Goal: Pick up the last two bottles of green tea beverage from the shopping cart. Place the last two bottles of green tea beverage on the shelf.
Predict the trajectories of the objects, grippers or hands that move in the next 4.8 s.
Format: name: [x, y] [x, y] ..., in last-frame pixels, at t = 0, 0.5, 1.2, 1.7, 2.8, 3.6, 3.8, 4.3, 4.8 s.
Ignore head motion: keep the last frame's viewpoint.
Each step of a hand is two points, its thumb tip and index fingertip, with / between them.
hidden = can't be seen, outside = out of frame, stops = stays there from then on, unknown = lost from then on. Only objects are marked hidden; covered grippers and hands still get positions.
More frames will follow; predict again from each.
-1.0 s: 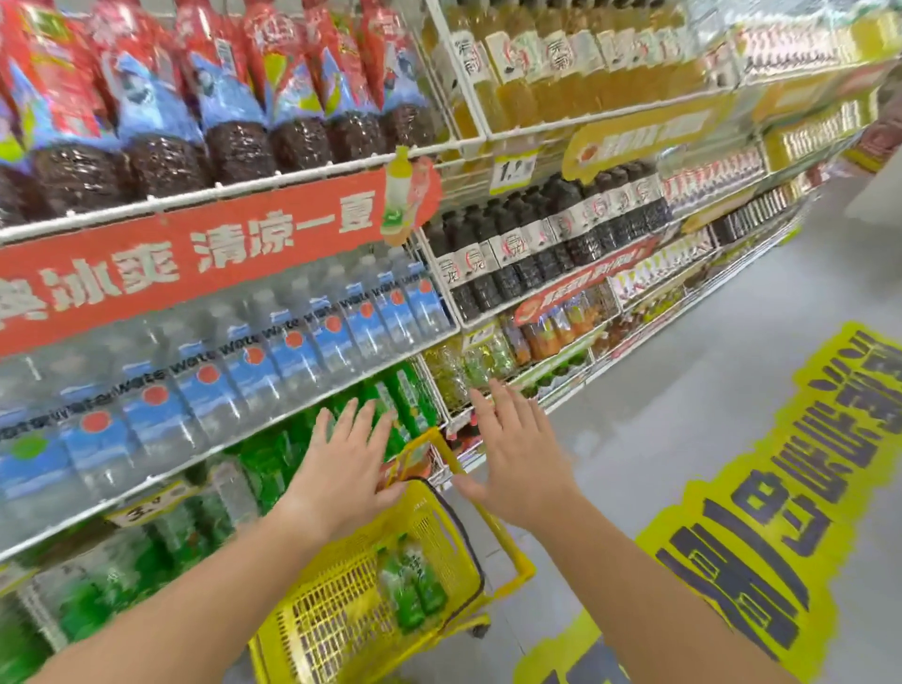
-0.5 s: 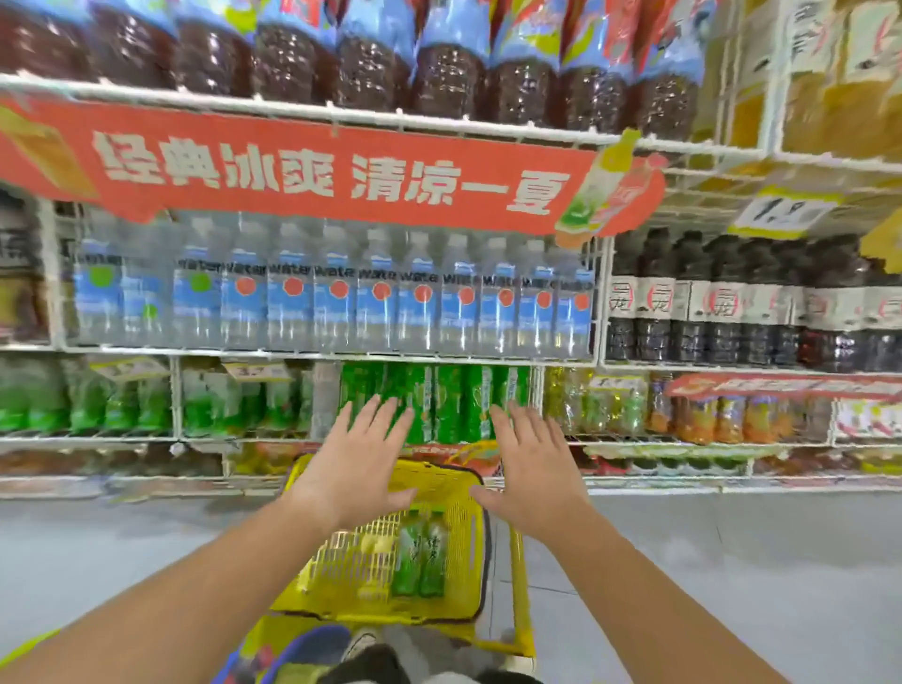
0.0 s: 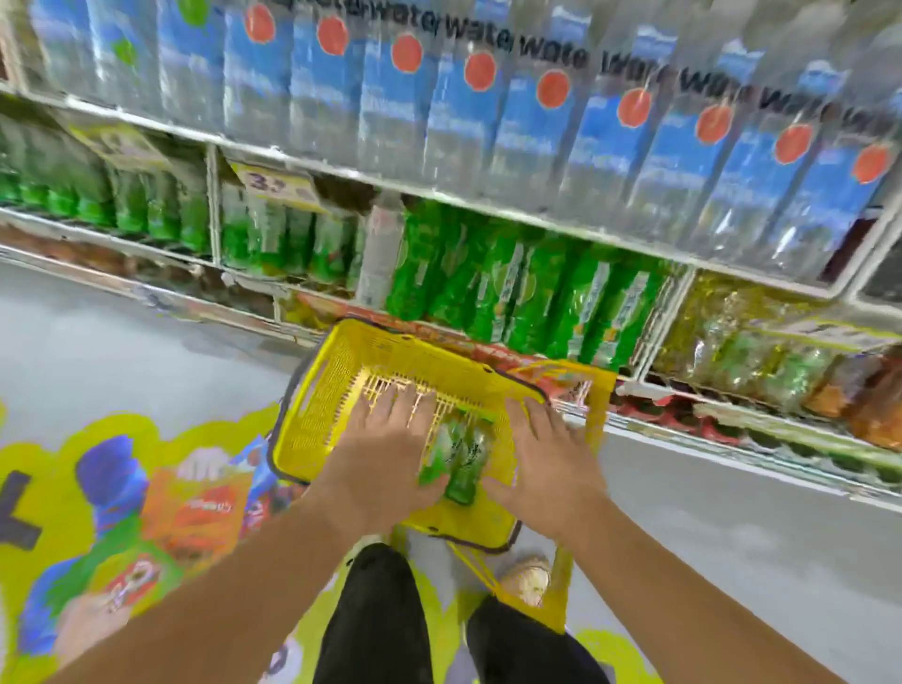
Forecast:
green tea bottle: [443, 448] [443, 448] [447, 445] [436, 443] [382, 411] hidden hidden hidden hidden
green tea bottle: [471, 458] [471, 458] [471, 458] [462, 457] [498, 441] [214, 317] outside hidden hidden
left hand: [440, 493]/[415, 409] [436, 467]/[438, 416] [454, 482]/[442, 430] [432, 477]/[428, 450] [398, 478]/[371, 422] outside unknown
right hand: [481, 469]/[512, 389] [453, 464]/[490, 425] [467, 459]/[478, 451] [452, 454]/[473, 443] [475, 449]/[505, 428] [92, 385]/[211, 174] unknown

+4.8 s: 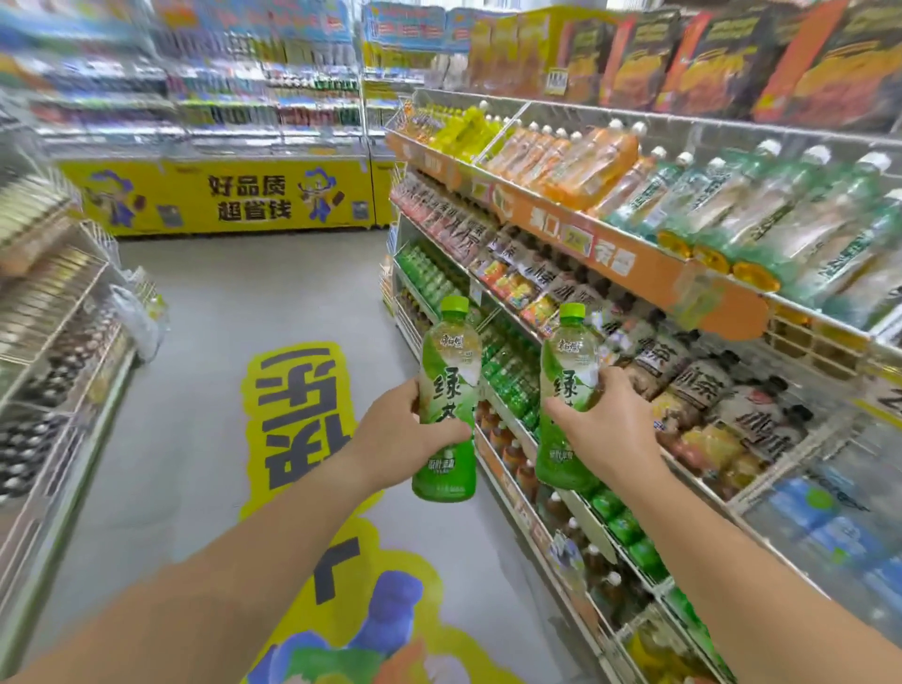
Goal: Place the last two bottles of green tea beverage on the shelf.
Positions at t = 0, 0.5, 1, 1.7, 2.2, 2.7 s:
green tea bottle: [448, 402] [451, 331] [483, 296] [489, 353] [530, 402] [570, 419]
green tea bottle: [568, 399] [525, 335] [542, 307] [527, 376] [548, 433] [588, 445]
left hand: [470, 431]/[457, 409] [460, 353]/[455, 337] [488, 307]/[483, 302] [479, 364]/[488, 352] [523, 414]/[528, 401] [563, 431]/[563, 422]
right hand: [551, 391]/[591, 380] [511, 327]/[545, 318] [532, 299]/[565, 297] [519, 369]/[540, 378] [542, 427]/[557, 433] [581, 438]/[598, 448]

